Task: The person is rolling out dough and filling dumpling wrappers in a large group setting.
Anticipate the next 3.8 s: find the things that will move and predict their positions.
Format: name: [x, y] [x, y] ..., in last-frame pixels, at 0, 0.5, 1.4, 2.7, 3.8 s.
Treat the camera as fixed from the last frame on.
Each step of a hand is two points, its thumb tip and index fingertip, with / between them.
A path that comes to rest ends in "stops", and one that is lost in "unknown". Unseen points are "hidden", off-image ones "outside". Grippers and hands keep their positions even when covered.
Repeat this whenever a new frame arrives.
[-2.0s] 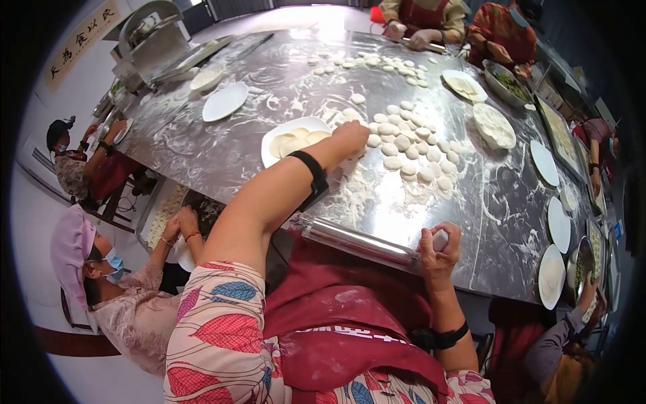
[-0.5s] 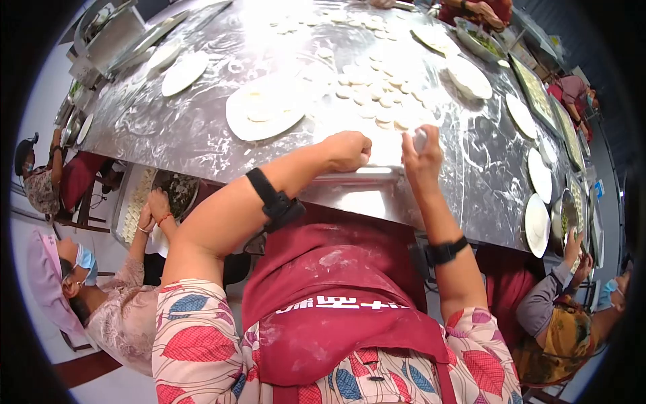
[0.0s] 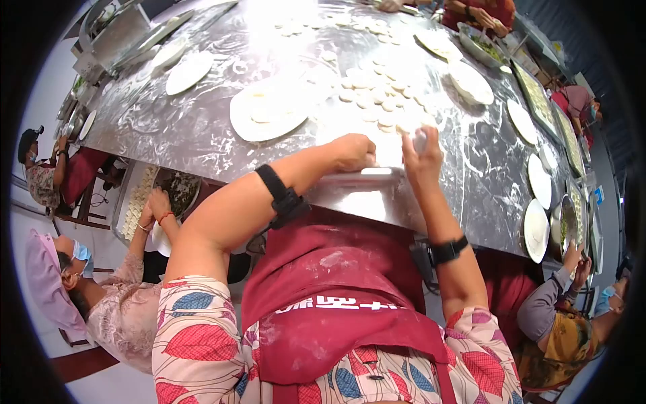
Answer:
steel rolling pin with handle: [355, 178] [357, 198] [351, 201] [358, 186] [342, 196]
dough piece: [371, 164] [367, 170] [367, 173] [373, 165] [272, 110]
left hand: [368, 164]/[367, 160] [364, 165]/[365, 164] [359, 167]/[360, 164] [369, 158]/[367, 158] [300, 80]/[295, 73]
right hand: [408, 143]/[420, 138] [410, 160]/[423, 154] [411, 176]/[424, 171] [409, 149]/[422, 145] [413, 180]/[424, 176]

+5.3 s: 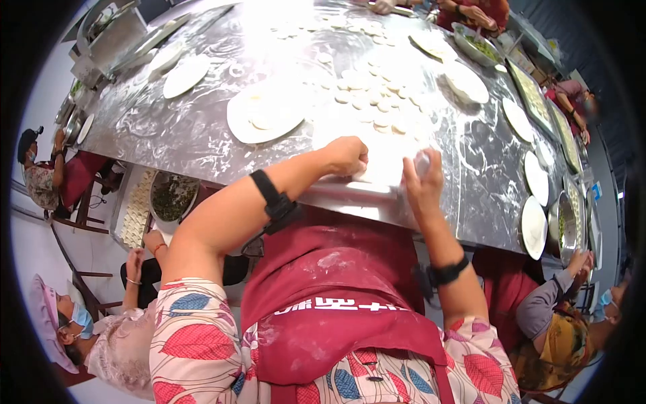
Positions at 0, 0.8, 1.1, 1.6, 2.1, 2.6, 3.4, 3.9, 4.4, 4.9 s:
steel rolling pin with handle: [351, 192] [351, 188] [350, 175] [351, 181] [351, 198] [353, 199] [351, 184] [340, 197] [346, 193] [350, 198]
dough piece: [360, 170] [365, 169] [369, 160] [372, 164] [367, 171] [368, 174] [368, 164] [281, 107] [279, 105] [277, 103]
dough piece: hidden hidden hidden hidden hidden hidden hidden hidden [313, 80] [358, 161]
left hand: [362, 168]/[362, 167] [360, 164]/[363, 159] [368, 160]/[364, 157] [364, 162]/[361, 160] [363, 165]/[363, 162] [363, 168]/[362, 164] [364, 167]/[358, 163] [279, 88]/[280, 82] [317, 72]/[313, 70] [363, 162]/[363, 156]
right hand: [406, 160]/[418, 154] [404, 154]/[418, 149] [401, 135]/[414, 129] [404, 147]/[417, 142] [407, 163]/[419, 158] [406, 168]/[420, 161] [407, 148]/[419, 141] [406, 187]/[419, 182] [405, 186]/[419, 181] [407, 181]/[419, 176]

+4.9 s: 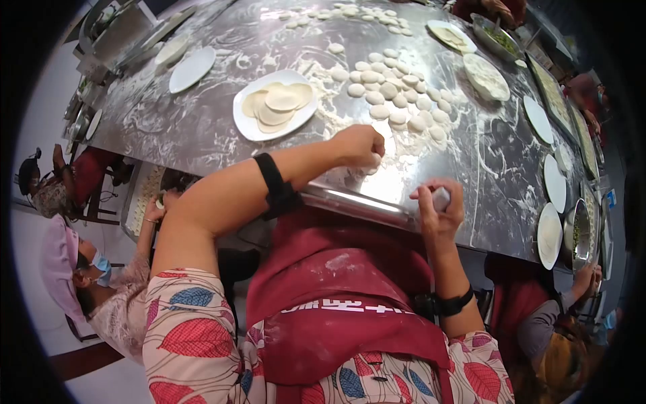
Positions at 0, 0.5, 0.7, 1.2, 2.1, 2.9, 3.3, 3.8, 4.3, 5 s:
steel rolling pin with handle: [360, 204] [362, 205] [365, 187] [362, 176] [361, 179] [364, 190] [363, 176] [366, 187] [361, 198] [348, 204]
dough piece: [370, 162] [368, 171] [379, 168] [377, 158] [382, 159] [380, 167] [387, 159] [383, 164] [377, 172] [369, 160]
left hand: [376, 163]/[377, 156] [373, 168]/[374, 163] [379, 172]/[377, 168] [373, 165]/[373, 160] [372, 162]/[375, 158] [374, 162]/[373, 157] [379, 165]/[376, 161] [375, 166]/[374, 160] [376, 167]/[375, 162] [360, 167]/[361, 157]
right hand: [422, 188]/[435, 183] [424, 167]/[437, 163] [423, 156]/[436, 151] [419, 142]/[434, 135] [418, 143]/[432, 135] [422, 159]/[437, 151] [418, 142]/[434, 136] [422, 158]/[438, 150] [423, 166]/[438, 158] [422, 193]/[437, 187]

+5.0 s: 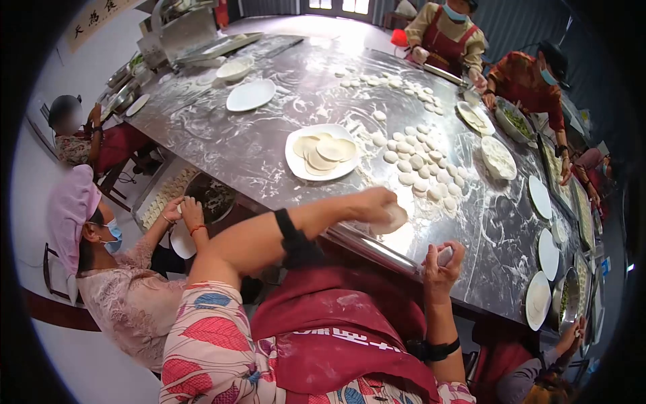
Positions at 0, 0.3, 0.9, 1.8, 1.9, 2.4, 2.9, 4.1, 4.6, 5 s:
steel rolling pin with handle: [371, 247] [368, 246] [381, 247] [389, 239] [384, 250] [382, 252] [384, 251] [387, 240] [384, 249] [388, 241]
dough piece: [390, 218] [310, 152] [321, 156] stops
dough piece: hidden hidden [387, 158] [399, 225] [390, 227] [390, 230] [393, 234] [400, 225] [394, 229] [400, 225]
left hand: [388, 219]/[389, 211] [317, 141]/[314, 135] [396, 157]/[385, 150] [397, 227]/[396, 222] [394, 226]/[393, 222] [391, 226]/[392, 223] [391, 227]/[392, 223] [398, 223]/[395, 220] stops
right hand: [432, 247]/[445, 243] [432, 245]/[445, 240] [433, 241]/[448, 237] [436, 216]/[446, 210] [436, 226]/[447, 221] [437, 234]/[446, 230] [436, 232]/[446, 227] [437, 219]/[446, 214] [436, 229]/[447, 225] [441, 215]/[449, 211]

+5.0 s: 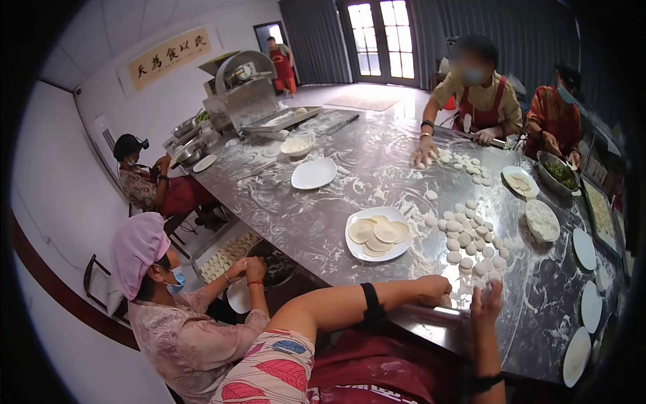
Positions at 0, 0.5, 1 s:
right hand: [481, 290]/[488, 286] [478, 295]/[486, 292] [474, 303]/[485, 299]

